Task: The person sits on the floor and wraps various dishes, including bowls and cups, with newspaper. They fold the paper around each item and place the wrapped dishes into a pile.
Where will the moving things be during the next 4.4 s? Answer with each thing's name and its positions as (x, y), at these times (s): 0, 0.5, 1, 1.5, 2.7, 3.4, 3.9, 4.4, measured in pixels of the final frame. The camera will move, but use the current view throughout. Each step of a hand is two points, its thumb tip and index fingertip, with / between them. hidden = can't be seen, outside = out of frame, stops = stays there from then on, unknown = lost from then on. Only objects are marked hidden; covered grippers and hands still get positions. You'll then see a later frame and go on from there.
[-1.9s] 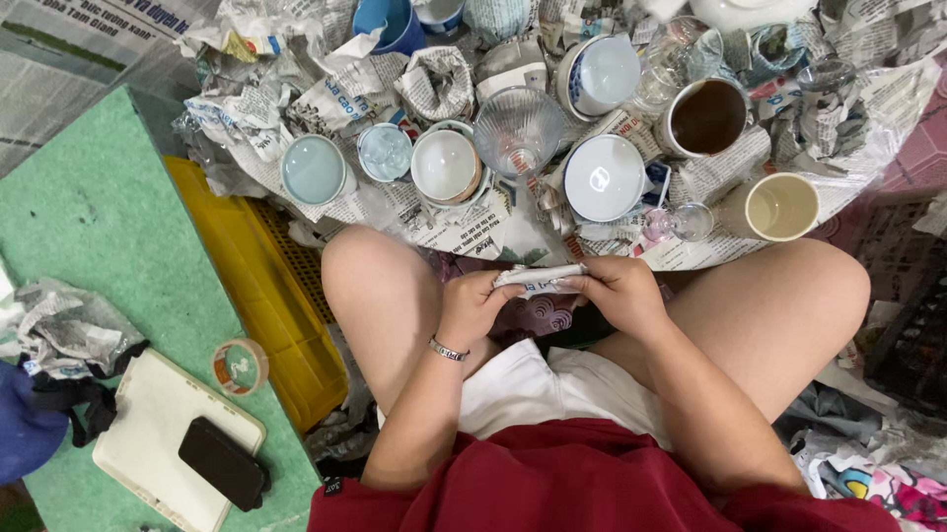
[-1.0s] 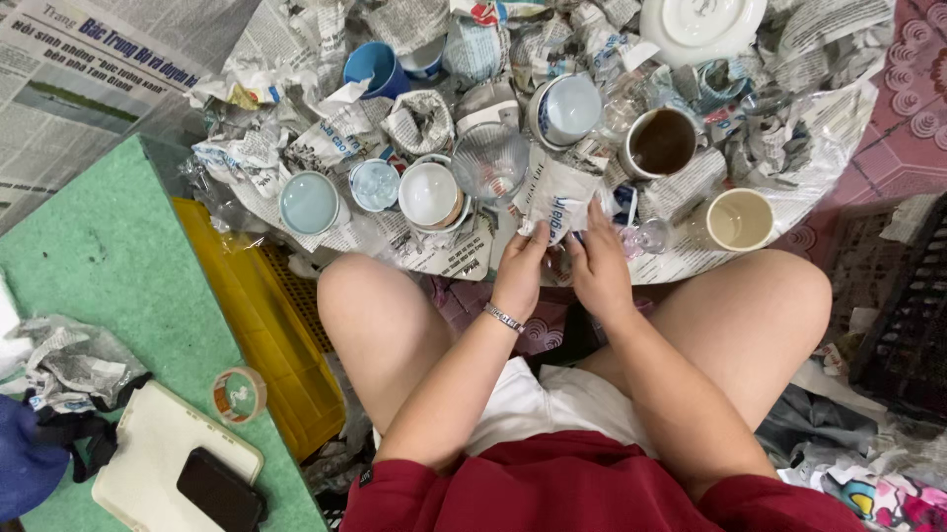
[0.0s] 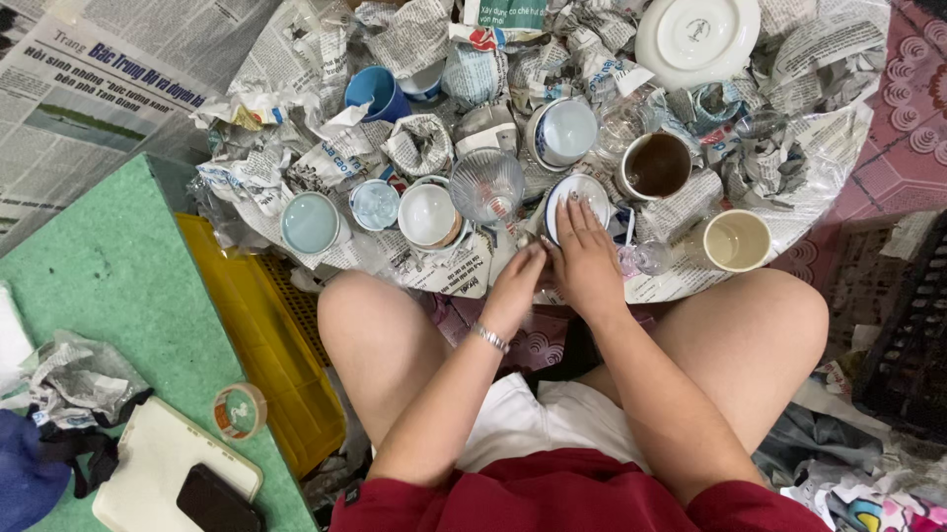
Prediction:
newspaper sheet with light blue print: (473, 74) (473, 74) (473, 74) (473, 74) (641, 57) (569, 312) (582, 283) (570, 284)
left hand: (538, 254)/(546, 247) (508, 299)/(518, 290) (505, 296)/(514, 289) (524, 305)/(533, 298) (519, 307)/(527, 297) (539, 321)/(529, 269) (542, 333)/(554, 304) (543, 315)/(551, 296)
right hand: (549, 245)/(564, 203) (537, 240)/(556, 202) (526, 254)/(545, 208) (470, 101)/(490, 34) (635, 68)/(652, 29) (599, 289)/(556, 279) (629, 251)/(575, 257) (583, 283)/(585, 258)

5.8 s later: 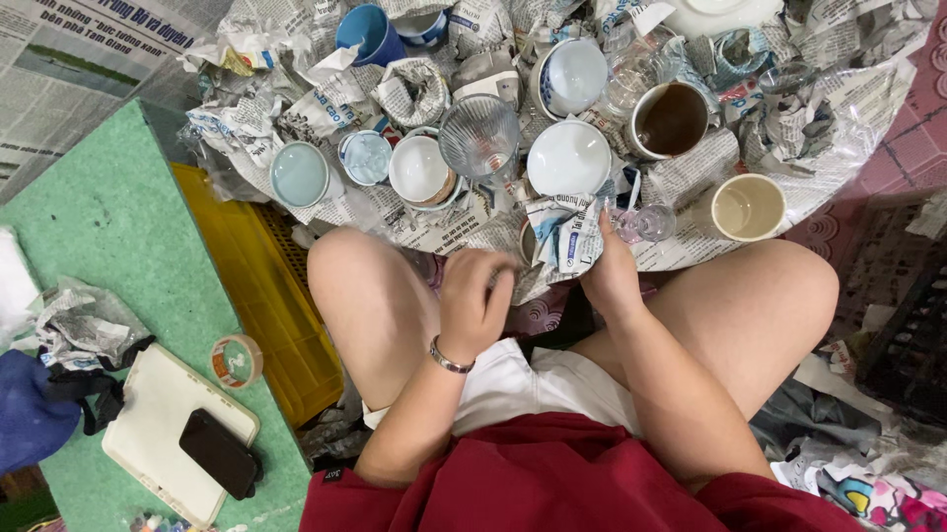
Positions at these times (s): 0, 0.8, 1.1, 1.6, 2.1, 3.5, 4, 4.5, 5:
red cup with cream inside: (533, 244) (369, 227) (228, 154) (314, 2) (325, 7) (288, 24) stops
newspaper sheet with light blue print: (564, 236) (549, 243) (543, 243) (549, 248) (551, 249) (528, 287) (529, 289) (526, 269) (516, 268)
left hand: (512, 267)/(512, 258) (352, 217)/(339, 192) (213, 154)/(231, 147) outside (312, 1)/(300, 24) (527, 296)/(524, 261) (544, 308)/(543, 258) (485, 306)/(507, 252) (498, 288)/(498, 263)
right hand: (605, 216)/(572, 214) (609, 225)/(589, 236) (593, 247)/(599, 213) (605, 229)/(592, 234) (610, 226)/(592, 237) (560, 270)/(527, 238) (567, 275)/(548, 238) (551, 267)/(560, 227) (552, 256)/(555, 225)

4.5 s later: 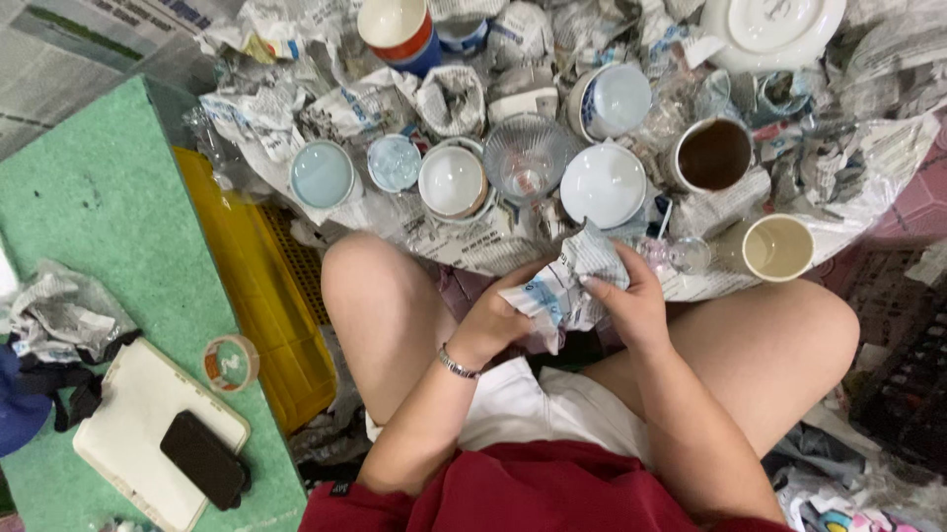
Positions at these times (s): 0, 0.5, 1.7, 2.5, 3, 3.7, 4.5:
newspaper sheet with light blue print: (565, 284) (552, 281) (555, 338) (546, 295) (552, 289) (556, 359) (549, 316)
left hand: (530, 321)/(549, 267) (536, 302)/(536, 276) (548, 300)/(531, 274) (506, 297)/(507, 269) (471, 271)/(493, 254) (517, 341)/(542, 313) (547, 310)/(542, 287)
right hand: (587, 283)/(597, 242) (589, 272)/(592, 241) (563, 314)/(553, 278) (583, 290)/(578, 267) (611, 299)/(594, 294) (550, 346)/(539, 317) (554, 324)/(550, 276)

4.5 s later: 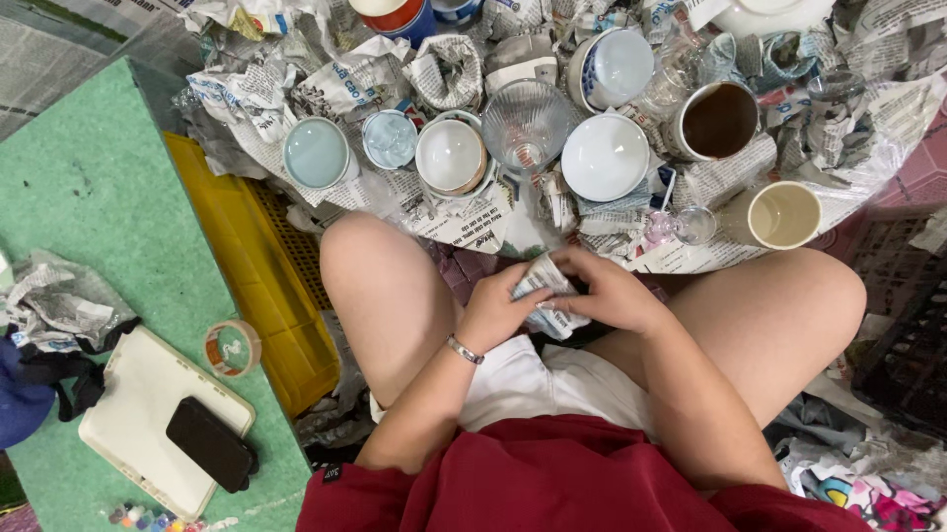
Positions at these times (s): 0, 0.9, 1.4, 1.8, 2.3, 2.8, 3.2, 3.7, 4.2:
shallow white bowl with blue outside: (605, 157) (605, 157) (605, 157) (625, 154) (664, 232) (633, 158) (624, 157) (622, 143) (622, 143)
newspaper sheet with light blue print: (549, 297) (535, 276) (528, 257) (549, 219) (621, 168) (579, 180) (566, 194) (566, 194) hidden
left hand: (546, 292)/(541, 269) (526, 280)/(530, 277) (514, 268)/(527, 263) (539, 239)/(556, 251) (598, 183)/(594, 200) (587, 202)/(583, 172) (542, 261)/(550, 244) (542, 248)/(548, 242) (554, 257)/(558, 255)
right hand: (554, 306)/(549, 258) (558, 279)/(557, 265) (597, 243)/(589, 230) (587, 196)/(621, 147) (637, 272)/(640, 252) (602, 197)/(621, 152) (572, 200)/(611, 150) (603, 185)/(614, 150) outside

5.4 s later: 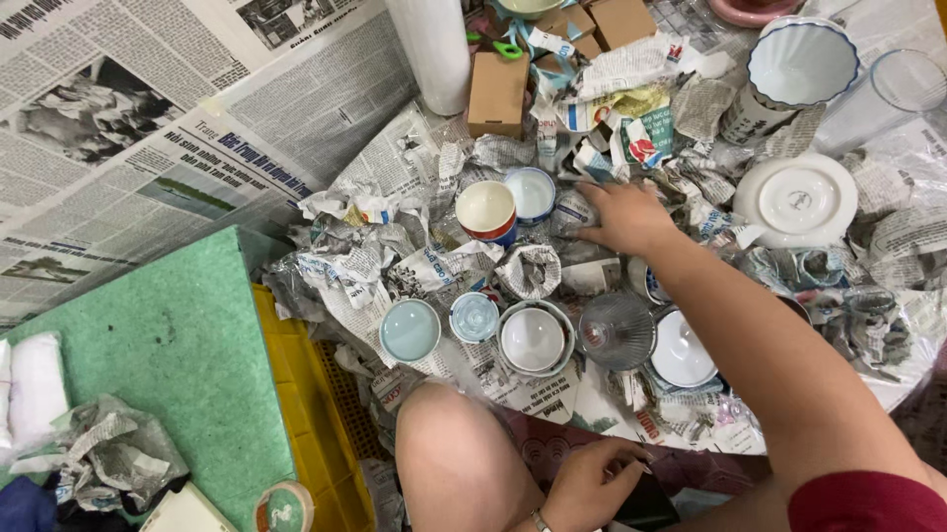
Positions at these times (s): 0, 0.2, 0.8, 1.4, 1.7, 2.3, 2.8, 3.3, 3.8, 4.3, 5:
white bowl with blue flowers: hidden hidden hidden hidden hidden hidden (650, 369) (637, 356) (608, 319) (600, 321) (533, 265)
newspaper sheet with colour photo: (577, 211) (573, 212) (725, 233) (704, 409) (694, 402) (717, 329) (694, 350) (688, 350) (796, 314) (795, 318) (811, 300)
left hand: (639, 469)/(641, 456) (638, 466)/(639, 454) (639, 460)/(648, 444) (706, 386)/(713, 364) (679, 350)/(673, 325) (699, 364)/(719, 342) (680, 364)/(668, 337) (639, 356)/(650, 320) (595, 309)/(586, 284) (592, 306)/(583, 284) (514, 247)/(509, 228)
right hand: (579, 237)/(584, 182) (567, 243)/(588, 189) (796, 209)/(744, 196) (733, 363)/(697, 361) (710, 350)/(678, 353) (742, 324)/(710, 314) (719, 340)/(685, 338) (735, 355)/(721, 370) (863, 327)/(823, 300) (858, 318)/(819, 289) (873, 310)/(834, 281)

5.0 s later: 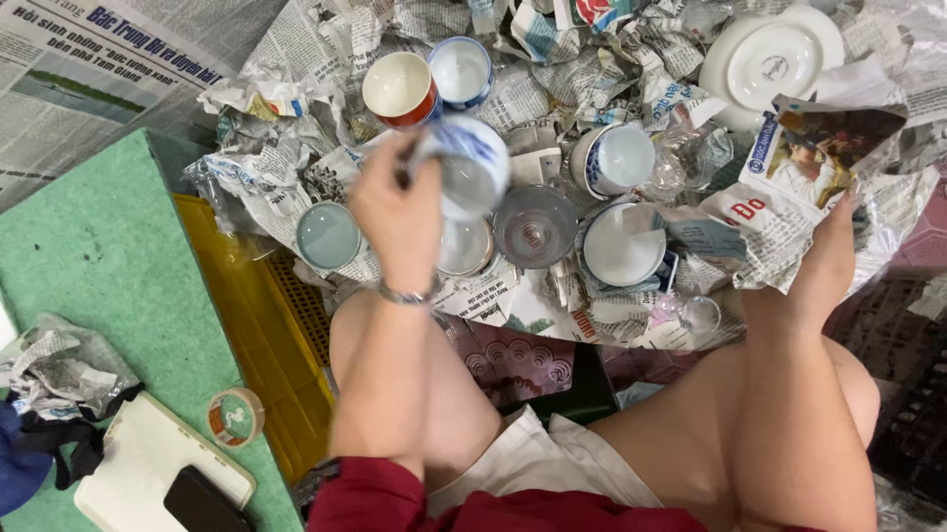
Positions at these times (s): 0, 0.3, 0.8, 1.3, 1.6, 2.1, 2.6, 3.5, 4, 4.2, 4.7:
white bowl with blue flowers: (465, 167) (463, 48) (475, 61) (483, 64) (460, 79) stops
newspaper sheet with colour photo: (784, 192) (747, 186) (730, 193) (729, 192) (716, 224) (639, 337) (603, 383) (575, 364) (572, 332) (555, 326) (540, 375)
left hand: (424, 145)/(415, 121) (429, 11)/outside (460, 9)/(462, 18) (475, 6)/outside (583, 262)/(586, 227) (599, 405)/(575, 322) (582, 417)/(583, 387) (535, 353)/(576, 363) (541, 380)/(544, 345) (516, 365)/(536, 351) (538, 369)/(515, 368)
right hand: (849, 200)/(812, 167) (820, 195)/(779, 173) (816, 194)/(767, 181) (812, 189)/(765, 181) (702, 253)/(718, 218) (678, 357)/(653, 296) (644, 347)/(616, 292) (625, 342)/(582, 293) (607, 324)/(600, 289) (607, 321)/(596, 297) (567, 371)/(561, 332)

